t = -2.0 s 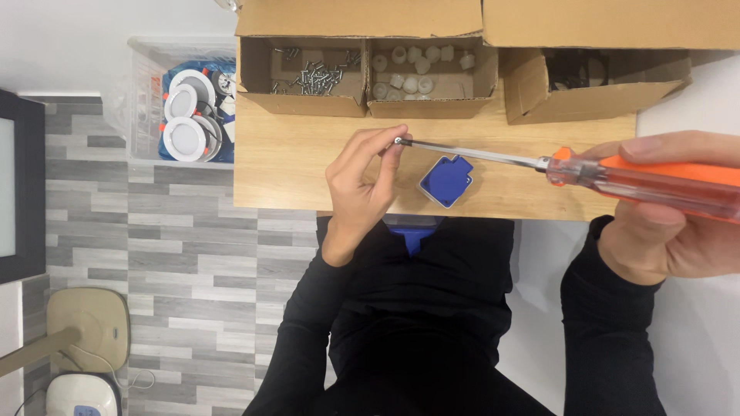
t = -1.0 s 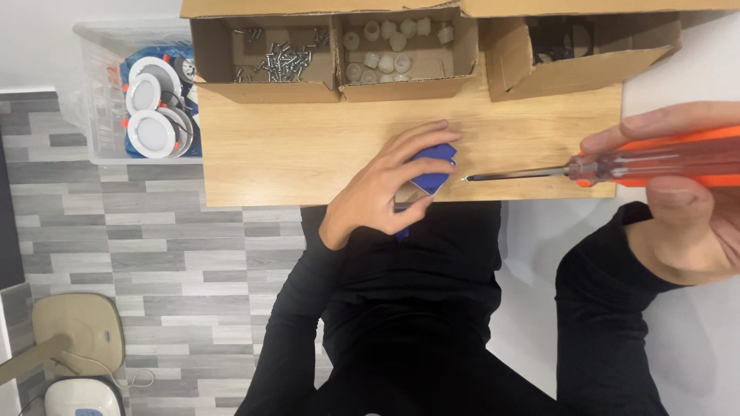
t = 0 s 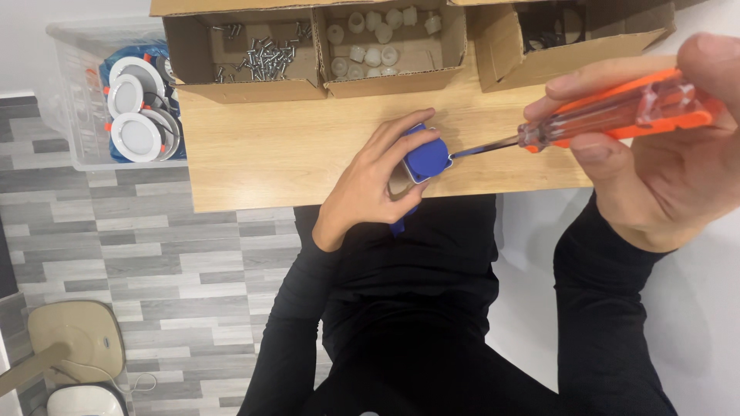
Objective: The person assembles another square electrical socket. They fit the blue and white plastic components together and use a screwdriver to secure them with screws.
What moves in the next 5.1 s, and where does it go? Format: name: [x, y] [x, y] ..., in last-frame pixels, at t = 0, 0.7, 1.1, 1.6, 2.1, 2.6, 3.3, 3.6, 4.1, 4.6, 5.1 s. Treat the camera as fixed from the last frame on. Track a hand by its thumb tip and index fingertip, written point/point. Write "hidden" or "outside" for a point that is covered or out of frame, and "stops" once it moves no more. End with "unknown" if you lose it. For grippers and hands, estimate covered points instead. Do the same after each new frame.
orange-handled screwdriver: [578, 127] [579, 132] [562, 127] [560, 132] [563, 144] [552, 130] [559, 142] [553, 145] [552, 149] [558, 159] [546, 153]
right hand: [585, 128]/[673, 39] [582, 144]/[630, 61] [545, 147]/[612, 49] [491, 118]/[622, 43] [543, 175]/[578, 98] [489, 150]/[599, 55] [498, 119]/[592, 78] [568, 126]/[569, 112] [503, 164]/[558, 123] [567, 173]/[551, 127] [488, 183]/[563, 114]

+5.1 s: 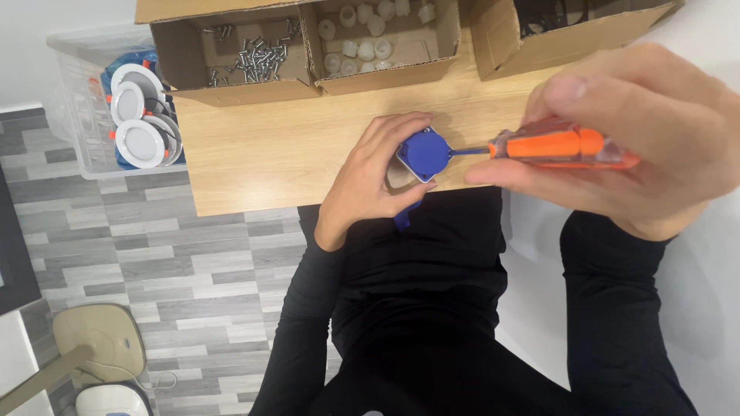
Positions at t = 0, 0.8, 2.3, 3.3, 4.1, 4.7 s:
orange-handled screwdriver: [538, 146] [534, 141] [528, 173] [514, 165] [571, 88] [372, 44]
left hand: [435, 182]/[430, 123] [437, 183]/[432, 123] [438, 181]/[434, 123] [438, 183]/[429, 127] [436, 174]/[412, 121] [425, 163]/[411, 123]
right hand: [480, 179]/[553, 103] [484, 149]/[543, 108] [552, 176]/[525, 172] [574, 146]/[499, 148] [579, 107]/[598, 88] [392, 58]/outside

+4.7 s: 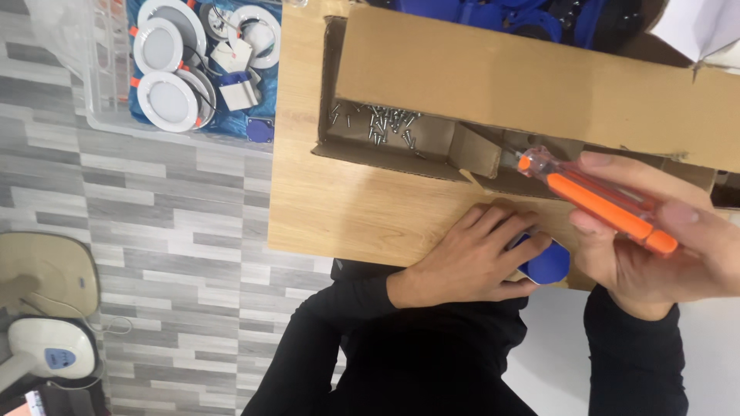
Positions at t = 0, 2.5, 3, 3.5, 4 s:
orange-handled screwdriver: [567, 181] hidden hidden outside outside
blue and white square socket: [543, 261] [517, 315] [636, 326] [578, 265] [572, 260]
small silver screw: hidden hidden hidden [591, 251] [623, 276]
left hand: [538, 275]/[544, 239] [493, 318]/[504, 316] [640, 333]/[666, 312] [567, 279]/[600, 247] [571, 285]/[600, 237]

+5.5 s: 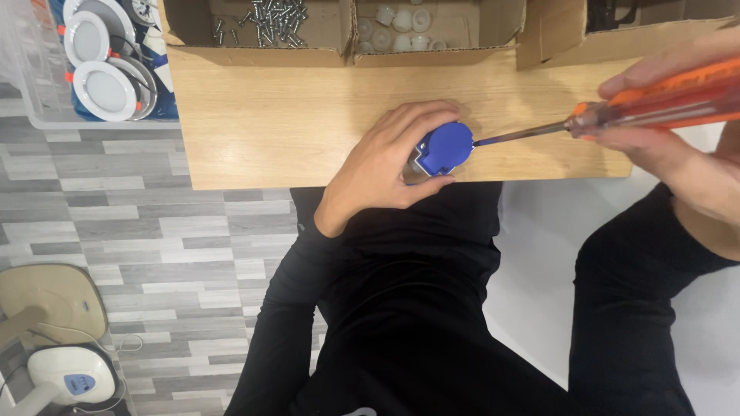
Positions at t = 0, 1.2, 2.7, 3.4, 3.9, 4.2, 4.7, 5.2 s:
orange-handled screwdriver: [619, 114] [610, 156] [592, 158] [600, 159] [572, 54] outside outside [522, 34]
left hand: [456, 179]/[459, 117] [459, 176]/[464, 115] [462, 183]/[464, 121] [462, 185]/[463, 122] [465, 191]/[463, 111] [462, 201]/[459, 116] [462, 202]/[458, 119] [433, 166]/[426, 111]
right hand: [598, 124]/[600, 99] [538, 147]/[650, 124] [565, 140]/[630, 163] [604, 179]/[630, 112] [619, 53]/[630, 18] [412, 1]/outside [381, 1]/outside [551, 44]/[672, 10]

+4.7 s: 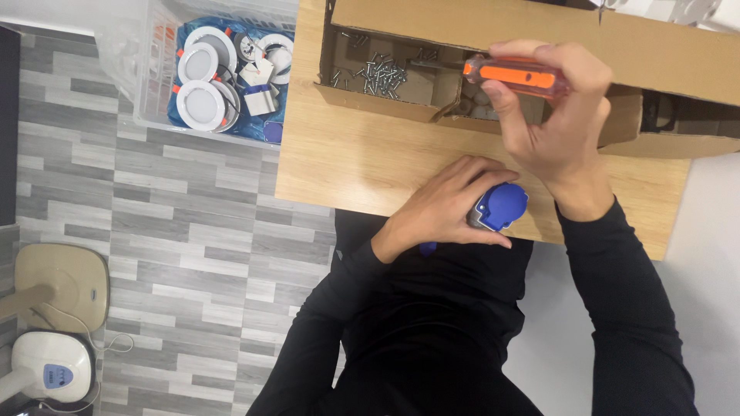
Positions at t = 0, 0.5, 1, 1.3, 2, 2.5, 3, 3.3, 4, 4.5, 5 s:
orange-handled screwdriver: [499, 73] [603, 121] [641, 203] [634, 211] [634, 230] [675, 286] [651, 256] [636, 251] [648, 253] [644, 252] [624, 259]
small silver screw: hidden [445, 74] [441, 153] [446, 168] [467, 199] [518, 252] [536, 224] [544, 223] [570, 224] [557, 226] [540, 224]
left hand: [510, 248]/[517, 177] [496, 210]/[496, 166] [443, 167]/[437, 139] [449, 175]/[443, 162] [458, 202]/[467, 198] [510, 247]/[528, 216] [506, 242]/[527, 195] [511, 244]/[530, 196] stops
right hand: [492, 81]/[539, 56] [624, 131]/[718, 123] [713, 223]/[707, 191] [697, 227]/outside [696, 260]/[670, 211] [734, 314]/[710, 253] [659, 269]/[639, 225] [687, 265]/[617, 212] [611, 269]/[682, 241] [593, 268]/[665, 241] [649, 262]/[594, 229]

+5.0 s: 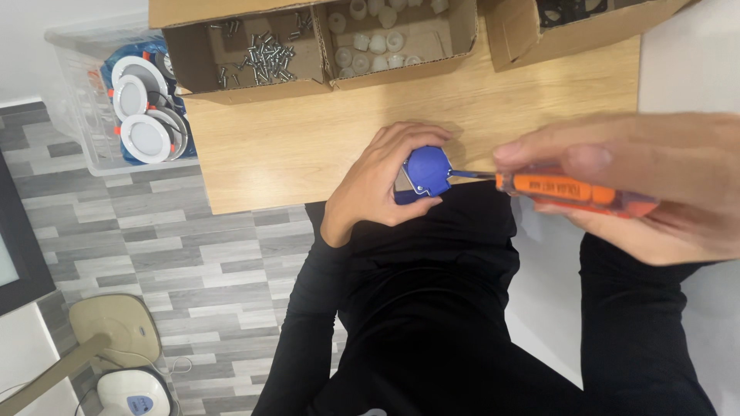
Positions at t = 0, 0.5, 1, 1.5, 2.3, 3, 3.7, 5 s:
orange-handled screwdriver: [543, 187] [535, 199] [534, 203] [526, 199] [528, 190] [526, 211] [527, 185] [520, 182]
small silver screw: [450, 173] [453, 174] [453, 172] [458, 172] [458, 174] [464, 176] [463, 180] [464, 232]
right hand: [568, 184]/[508, 163] [458, 208]/[561, 179] [543, 208]/[538, 191] [472, 225]/[542, 176] [447, 187]/[536, 162] [501, 214]/[525, 191] [549, 197]/[524, 159] [482, 208]/[525, 135]

